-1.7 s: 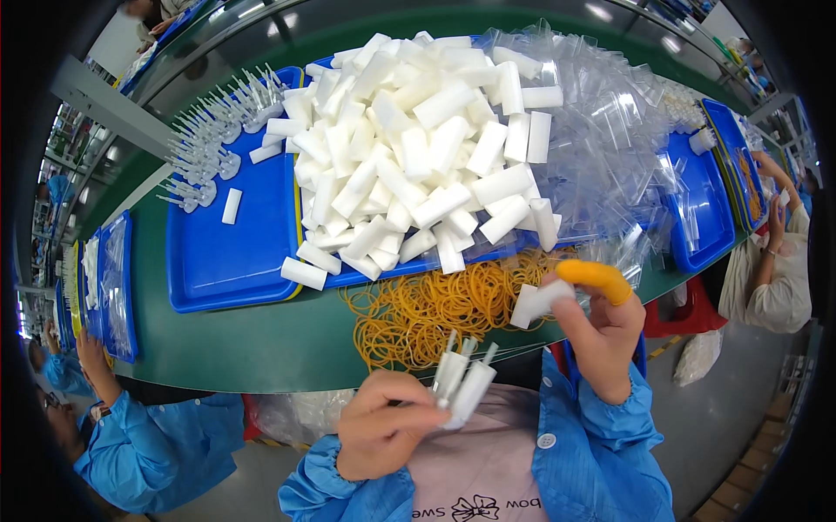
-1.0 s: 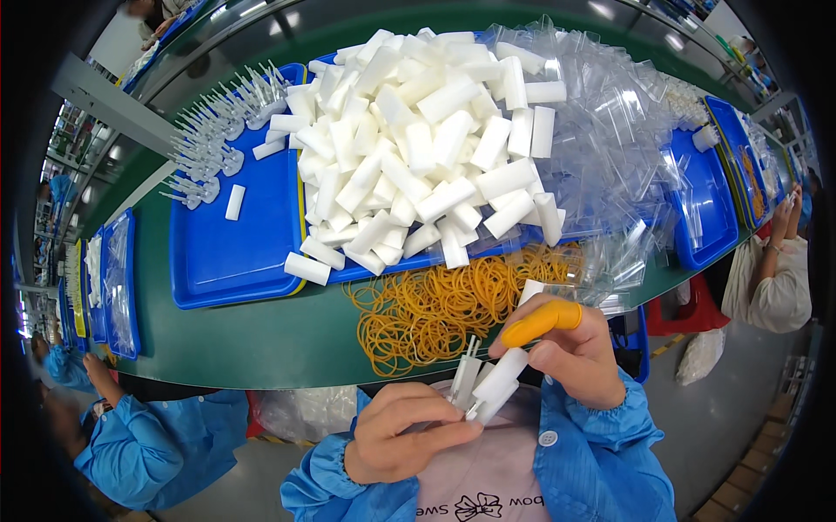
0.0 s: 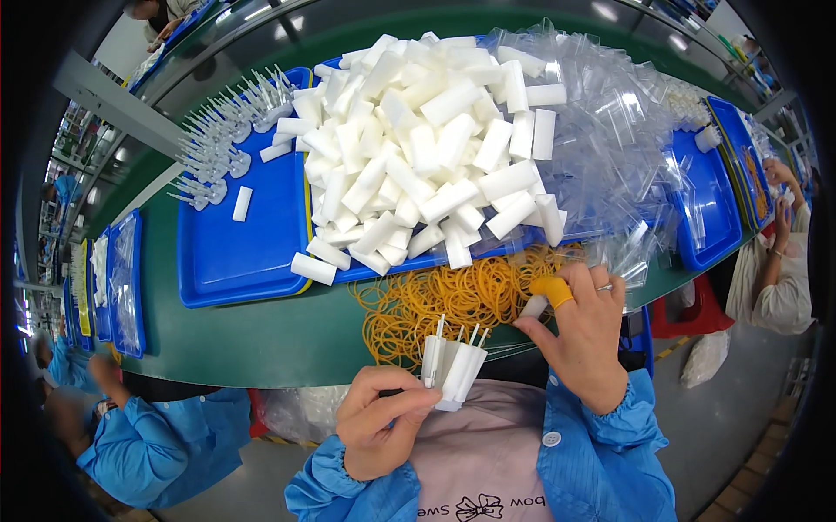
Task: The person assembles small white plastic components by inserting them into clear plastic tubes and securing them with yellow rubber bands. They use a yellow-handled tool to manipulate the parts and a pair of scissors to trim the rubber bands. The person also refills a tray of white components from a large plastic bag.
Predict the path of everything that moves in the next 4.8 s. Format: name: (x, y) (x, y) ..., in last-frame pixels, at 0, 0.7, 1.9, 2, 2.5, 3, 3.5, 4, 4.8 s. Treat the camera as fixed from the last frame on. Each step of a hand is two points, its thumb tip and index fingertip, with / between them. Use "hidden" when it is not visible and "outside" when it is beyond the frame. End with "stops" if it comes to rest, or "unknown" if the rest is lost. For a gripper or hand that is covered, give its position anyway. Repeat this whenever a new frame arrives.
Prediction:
pronged plastic holder with white foam inserts: (451, 369) (492, 404) (476, 408) (479, 405) (386, 356) (399, 359) (480, 367) stops
white foam piece: (533, 309) (542, 342) hidden hidden hidden hidden hidden hidden hidden
clear plastic sleeve: hidden hidden hidden hidden (592, 301) (628, 304) (574, 356) (547, 353) (532, 372)
left hand: (430, 400)/(432, 393) (467, 444)/(487, 440) (477, 460)/(456, 391) (470, 444)/(441, 389) (358, 366)/(360, 317) (386, 380)/(393, 314) (494, 400)/(469, 334) (504, 399)/(481, 336) (489, 393)/(484, 351)
right hand: (528, 325)/(546, 289) (564, 328)/(562, 307) (494, 430)/(504, 401) (518, 427)/(525, 386) (591, 320)/(597, 294) (623, 323)/(638, 291) (587, 376)/(624, 313) (545, 375)/(581, 320) (527, 400)/(562, 343)

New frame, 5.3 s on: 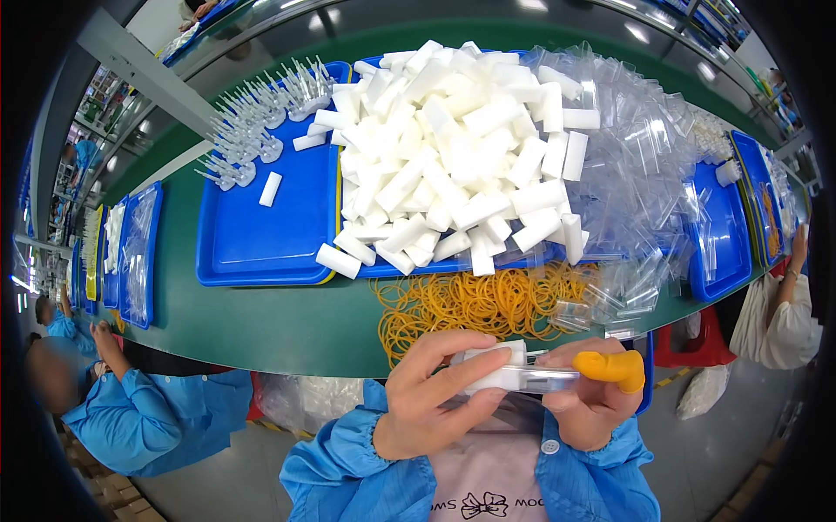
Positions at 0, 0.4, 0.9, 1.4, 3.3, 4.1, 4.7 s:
pronged plastic holder with white foam inserts: (492, 368) (491, 367) (508, 366) (496, 357) (460, 343) (516, 369) (503, 348)
clear plastic sleeve: (538, 378) (538, 378) (555, 367) (546, 363) hidden hidden hidden
clear plastic sleeve: hidden hidden hidden hidden (595, 304) (574, 346) (554, 354)
left hand: (495, 393)/(500, 353) (491, 390)/(496, 353) (489, 400)/(480, 331) (472, 394)/(462, 335) (435, 378)/(417, 314) (493, 407)/(499, 357) (482, 386)/(468, 336)
right hand: (536, 401)/(580, 357) (536, 399)/(579, 353) (570, 380)/(602, 329) (575, 366)/(590, 336) (595, 319)/(613, 288) (598, 358)/(608, 312) (577, 359)/(588, 325)

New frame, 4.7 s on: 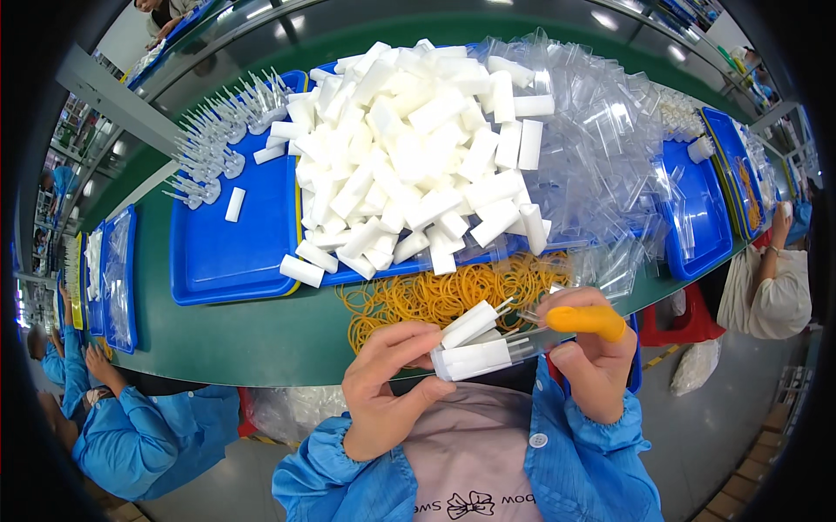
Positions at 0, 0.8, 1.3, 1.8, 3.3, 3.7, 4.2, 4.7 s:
pronged plastic holder with white foam inserts: (470, 346) (490, 385) (433, 345) (424, 346) (514, 384) (519, 383) (526, 402) (520, 388)
clear plastic sleeve: (522, 348) (499, 399) hidden hidden hidden hidden hidden hidden
clear plastic sleeve: hidden hidden (560, 296) (594, 320) (599, 361) (583, 367) (565, 399) (572, 382)
left hand: (453, 386)/(433, 336) (475, 431)/(457, 378) (421, 390)/(386, 337) (408, 383)/(377, 339) (499, 427)/(487, 349) (502, 431)/(495, 360) (506, 443)/(517, 384) (496, 424)/(523, 383)
right hand: (547, 352)/(555, 316) (523, 406)/(531, 385) (565, 324)/(565, 302) (602, 330)/(605, 314) (625, 369)/(636, 317) (605, 370)/(616, 333) (599, 399)/(620, 367) (586, 391)/(615, 350)

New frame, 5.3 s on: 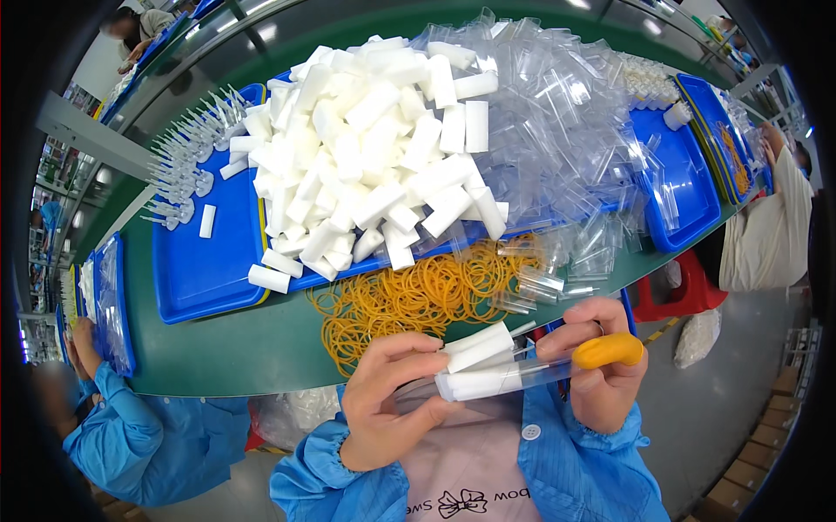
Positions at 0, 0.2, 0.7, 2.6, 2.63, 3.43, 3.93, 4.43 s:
pronged plastic holder with white foam inserts: (479, 365) (473, 373) (492, 392) (457, 375) (457, 376) (471, 368) (481, 369) (488, 368)
clear plastic sleeve: (529, 375) (529, 374) (500, 407) hidden hidden hidden hidden hidden
clear plastic sleeve: hidden hidden hidden (564, 362) (561, 365) (550, 335) (541, 349) (525, 352)
left hand: (461, 409)/(439, 359) (451, 420)/(437, 359) (467, 437)/(457, 386) (439, 413)/(430, 351) (442, 414)/(427, 348) (465, 413)/(442, 355) (470, 411)/(458, 360) (476, 413)/(473, 365)
right hand: (568, 380)/(575, 347) (562, 381)/(570, 344) (521, 419)/(535, 394) (588, 345)/(580, 310) (581, 344)/(574, 309) (583, 332)/(594, 290) (566, 341)/(574, 300) (553, 343)/(565, 306)

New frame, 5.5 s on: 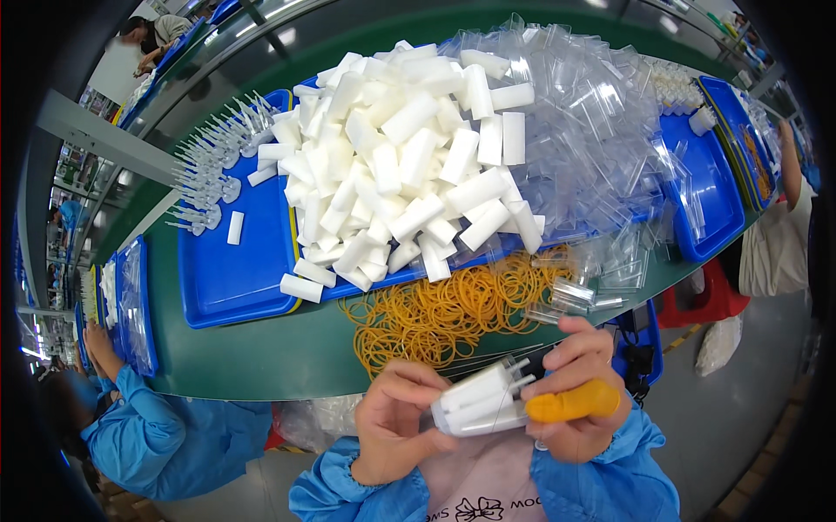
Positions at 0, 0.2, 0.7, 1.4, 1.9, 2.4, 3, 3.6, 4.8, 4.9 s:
pronged plastic holder with white foam inserts: (479, 402) (482, 410) (476, 381) (439, 361) (485, 377) (491, 381) (503, 378) (508, 404) (378, 386) (380, 386)
clear plastic sleeve: (491, 419) (490, 423) (485, 396) hidden hidden hidden hidden hidden hidden hidden
clear plastic sleeve: hidden hidden hidden (567, 309) (563, 341) (545, 352) (544, 372) (519, 369) hidden hidden
left hand: (459, 446)/(433, 395) (464, 452)/(437, 405) (455, 419)/(427, 375) (417, 401)/(392, 358) (468, 423)/(437, 380) (481, 422)/(451, 363) (484, 420)/(486, 374) (497, 402)/(534, 369) (378, 403)/(379, 349) (384, 403)/(384, 350)
right hand: (513, 430)/(526, 407) (505, 437)/(521, 414) (512, 392)/(521, 358) (564, 330)/(577, 293) (581, 348)/(593, 291) (554, 371)/(566, 308) (551, 390)/(564, 337) (531, 430)/(525, 344) (587, 348)/(593, 338) (574, 345)/(581, 336)

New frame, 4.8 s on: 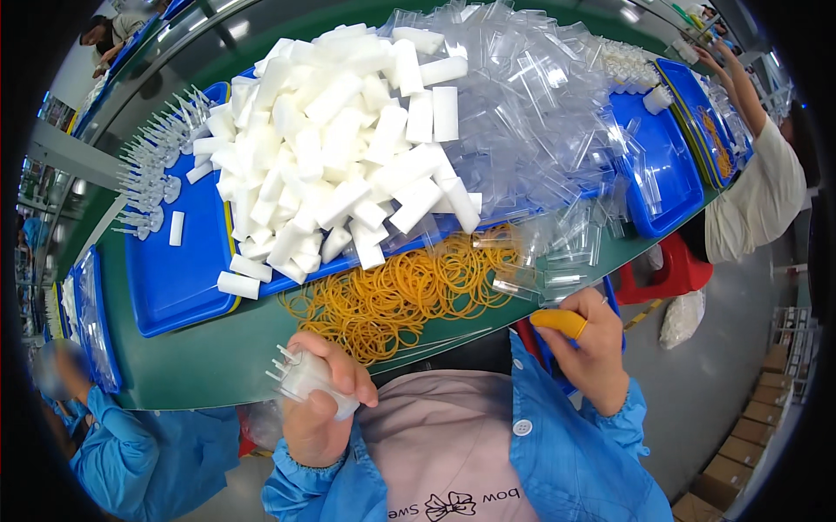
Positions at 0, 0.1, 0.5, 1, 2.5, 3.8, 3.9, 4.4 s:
pronged plastic holder with white foam inserts: (317, 382) (319, 382) (320, 383) (324, 379) (358, 416) (288, 373) (282, 375) (377, 381)
yellow rubber band: hidden hidden hidden hidden (431, 387) (298, 371) (293, 375) (356, 397)
long metal tweezers: (441, 345) (441, 345) (441, 345) (441, 345) (441, 345) (441, 345) (444, 353) (569, 338)
left hand: (317, 401)/(318, 343) (322, 401)/(322, 345) (319, 398)/(324, 347) (335, 397)/(333, 343) (408, 453)/(399, 406) (261, 381)/(306, 315) (255, 389)/(302, 319) (419, 416)/(389, 343)
right hand: (541, 330)/(546, 319) (527, 328)/(533, 318) (505, 312)/(512, 304) (505, 309)/(516, 297) (468, 433)/(449, 427) (454, 355)/(451, 340) (460, 360)/(458, 344) (540, 357)/(519, 345)

